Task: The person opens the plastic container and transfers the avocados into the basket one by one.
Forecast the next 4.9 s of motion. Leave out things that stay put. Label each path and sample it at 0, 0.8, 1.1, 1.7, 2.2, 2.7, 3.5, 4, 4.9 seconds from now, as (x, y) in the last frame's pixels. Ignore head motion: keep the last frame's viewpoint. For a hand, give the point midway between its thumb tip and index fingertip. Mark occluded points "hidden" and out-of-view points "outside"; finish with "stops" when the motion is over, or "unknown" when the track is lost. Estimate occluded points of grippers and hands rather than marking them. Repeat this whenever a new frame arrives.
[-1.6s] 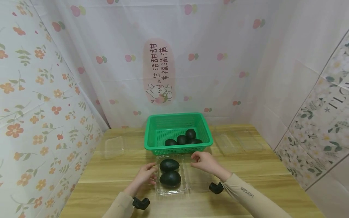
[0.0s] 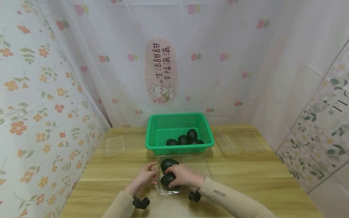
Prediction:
dark green avocado: (170, 180) (169, 181) (169, 181) (169, 179) (170, 177) (171, 177) (171, 172) (169, 169) (167, 158)
right hand: (169, 181) (168, 184) (168, 184) (168, 182) (169, 180) (170, 179) (170, 174) (169, 171) (166, 159)

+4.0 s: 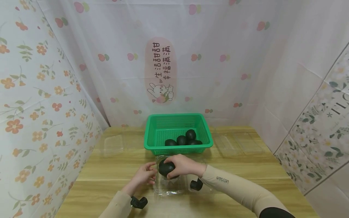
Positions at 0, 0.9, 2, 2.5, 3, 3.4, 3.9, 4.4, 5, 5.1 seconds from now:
dark green avocado: (168, 169) (166, 158) (164, 145) (163, 139) (161, 136) stops
right hand: (167, 171) (164, 160) (162, 146) (161, 140) (159, 136) stops

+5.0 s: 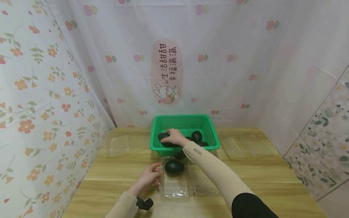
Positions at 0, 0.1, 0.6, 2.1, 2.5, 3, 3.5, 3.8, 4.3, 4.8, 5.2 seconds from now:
right hand: (164, 137) (164, 138) (164, 138) (163, 142) (163, 142) (163, 142) (163, 143) (164, 143) (165, 138) (170, 151) (172, 163)

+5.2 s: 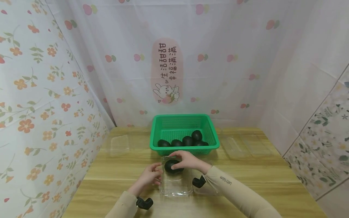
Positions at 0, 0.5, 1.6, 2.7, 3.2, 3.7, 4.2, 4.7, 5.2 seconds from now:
dark green avocado: (174, 167) (173, 167) (171, 171) (171, 169) (171, 167) (171, 166) (172, 162) (174, 158) (175, 152)
right hand: (172, 162) (171, 169) (171, 174) (170, 171) (170, 169) (170, 168) (171, 164) (172, 159) (173, 153)

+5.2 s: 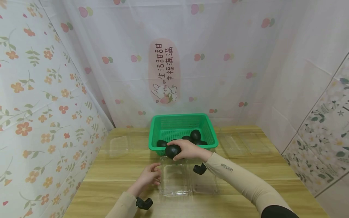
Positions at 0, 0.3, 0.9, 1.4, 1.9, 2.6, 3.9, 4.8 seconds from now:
dark green avocado: (173, 151) (174, 147) (174, 140) (174, 134) (174, 131) (175, 128) (177, 128) (177, 133)
right hand: (172, 153) (172, 148) (172, 141) (172, 135) (172, 130) (173, 127) (176, 128) (177, 132)

